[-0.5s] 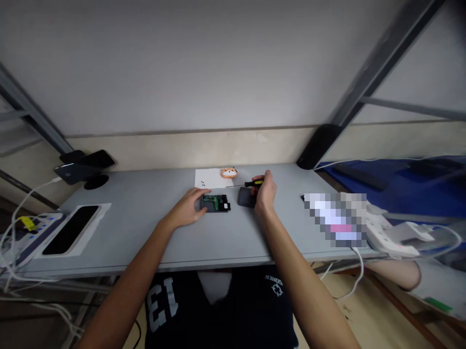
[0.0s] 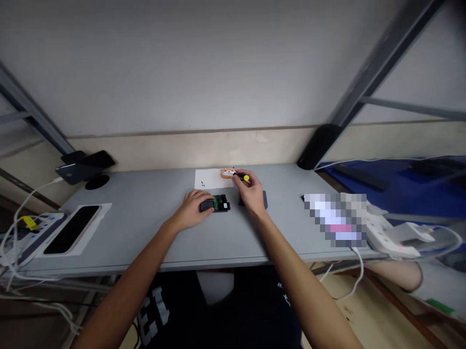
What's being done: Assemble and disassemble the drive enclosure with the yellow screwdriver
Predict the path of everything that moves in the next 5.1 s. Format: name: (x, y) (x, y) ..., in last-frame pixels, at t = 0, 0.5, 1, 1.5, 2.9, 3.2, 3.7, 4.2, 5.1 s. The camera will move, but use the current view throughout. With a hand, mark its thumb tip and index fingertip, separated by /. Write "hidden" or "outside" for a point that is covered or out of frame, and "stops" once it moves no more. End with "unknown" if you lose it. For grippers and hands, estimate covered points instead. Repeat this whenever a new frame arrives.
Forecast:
yellow and black screwdriver: (241, 175) (241, 183) (240, 184) (238, 184) (232, 183) (230, 181) (231, 181) (233, 181) (226, 180)
right hand: (237, 174)/(237, 174) (237, 178)/(237, 183) (234, 180)/(234, 185) (234, 180)/(234, 184) (242, 164)/(235, 169) (242, 163)/(232, 171) (240, 164)/(236, 170) (241, 164)/(238, 170) (230, 164)/(229, 167)

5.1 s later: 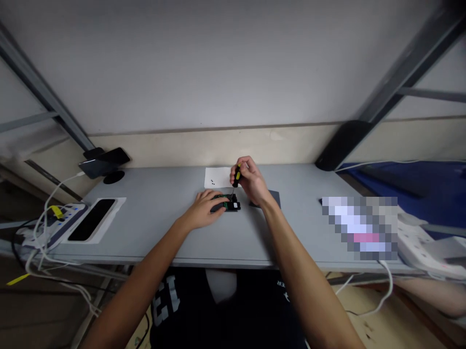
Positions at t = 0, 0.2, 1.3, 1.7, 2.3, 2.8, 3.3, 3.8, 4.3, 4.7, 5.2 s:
right hand: (242, 162)/(240, 166) (240, 160)/(235, 166) (253, 161)/(250, 168) (259, 159)/(249, 168) (255, 161)/(243, 167) (253, 162)/(247, 169) stops

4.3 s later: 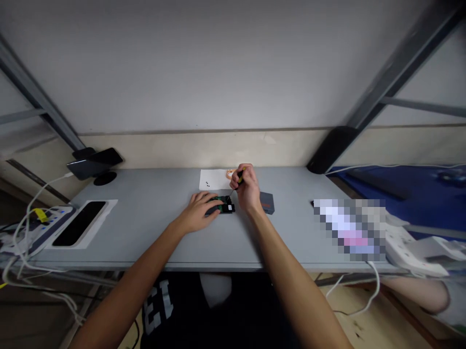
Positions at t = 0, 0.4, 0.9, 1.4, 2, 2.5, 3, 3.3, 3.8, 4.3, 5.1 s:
left hand: (219, 211)/(225, 206) (219, 211)/(225, 205) (219, 211)/(226, 205) (219, 211)/(225, 205) (219, 211)/(225, 205) (219, 211)/(225, 205) (219, 211)/(225, 205) (219, 211)/(225, 204) (219, 210)/(225, 205) (217, 208)/(224, 202) (226, 212)/(231, 194)
right hand: (246, 166)/(241, 173) (248, 165)/(243, 172) (246, 166)/(241, 173) (246, 166)/(240, 173) (243, 168)/(236, 174) (244, 167)/(237, 174) (243, 167)/(237, 174) (244, 167)/(239, 174) (244, 167)/(238, 175) (248, 167)/(241, 174) (236, 160)/(231, 168)

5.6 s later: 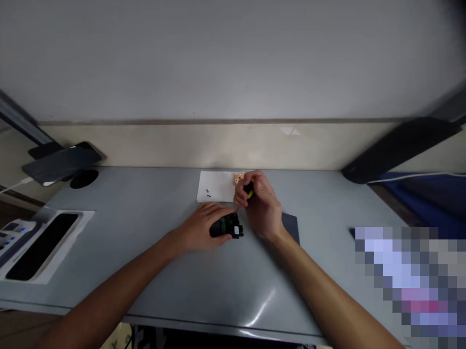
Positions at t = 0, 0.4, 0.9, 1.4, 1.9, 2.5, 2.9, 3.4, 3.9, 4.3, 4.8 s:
yellow and black screwdriver: (247, 192) (245, 197) (243, 200) (246, 200) (244, 201) (252, 198) (267, 191) (284, 190) (283, 190) (259, 194) (231, 194)
tiny black screw: hidden hidden hidden hidden hidden hidden (225, 225) (233, 193) (233, 195) (233, 195) hidden
left hand: (230, 236)/(237, 213) (227, 235)/(237, 216) (228, 234)/(237, 218) (227, 235)/(237, 218) (225, 231)/(236, 219) (222, 223)/(227, 223) (222, 224)/(224, 227) (233, 195)/(233, 199) (226, 190)/(228, 192) (208, 214)/(209, 219) (207, 215)/(213, 218)
right hand: (256, 175)/(247, 186) (250, 185)/(241, 195) (251, 191)/(240, 200) (254, 191)/(242, 199) (252, 193)/(240, 201) (264, 186)/(255, 198) (290, 173)/(277, 186) (305, 174)/(291, 185) (306, 174)/(290, 186) (280, 175)/(270, 190) (240, 174)/(234, 187)

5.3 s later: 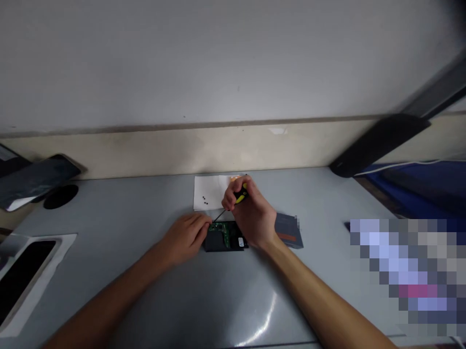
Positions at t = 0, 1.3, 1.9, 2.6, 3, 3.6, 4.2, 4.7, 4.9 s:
left hand: (207, 225)/(213, 227) (207, 226)/(213, 227) (207, 226)/(213, 227) (207, 226)/(213, 226) (206, 226)/(213, 226) (207, 226)/(213, 226) (215, 243)/(216, 220) (218, 253)/(219, 227) (219, 254)/(219, 228)
right hand: (247, 181)/(240, 194) (245, 183)/(238, 197) (246, 183)/(241, 196) (245, 183)/(238, 197) (242, 185)/(236, 199) (242, 184)/(235, 199) (240, 187)/(233, 201) (239, 187)/(231, 200) (238, 188)/(230, 203)

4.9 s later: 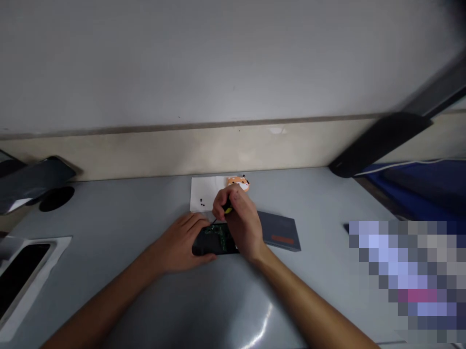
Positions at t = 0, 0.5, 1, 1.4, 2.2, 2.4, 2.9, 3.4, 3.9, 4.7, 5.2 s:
yellow and black screwdriver: (225, 208) (224, 207) (225, 207) (226, 207) (225, 210) (225, 211) (225, 211) (224, 212) (222, 212) (238, 203) (268, 194)
left hand: (214, 257)/(214, 230) (214, 257)/(214, 230) (212, 258)/(210, 232) (211, 256)/(210, 231) (213, 258)/(211, 231) (212, 257)/(211, 231) (213, 257)/(212, 229) (213, 257)/(211, 230) (213, 257)/(212, 229) (206, 235)/(209, 232) (206, 230)/(209, 234)
right hand: (231, 191)/(223, 206) (230, 189)/(222, 203) (232, 189)/(224, 202) (230, 190)/(222, 204) (228, 193)/(219, 208) (229, 194)/(220, 210) (228, 196)/(220, 210) (228, 196)/(220, 211) (225, 197)/(218, 214) (247, 183)/(241, 200) (285, 174)/(271, 189)

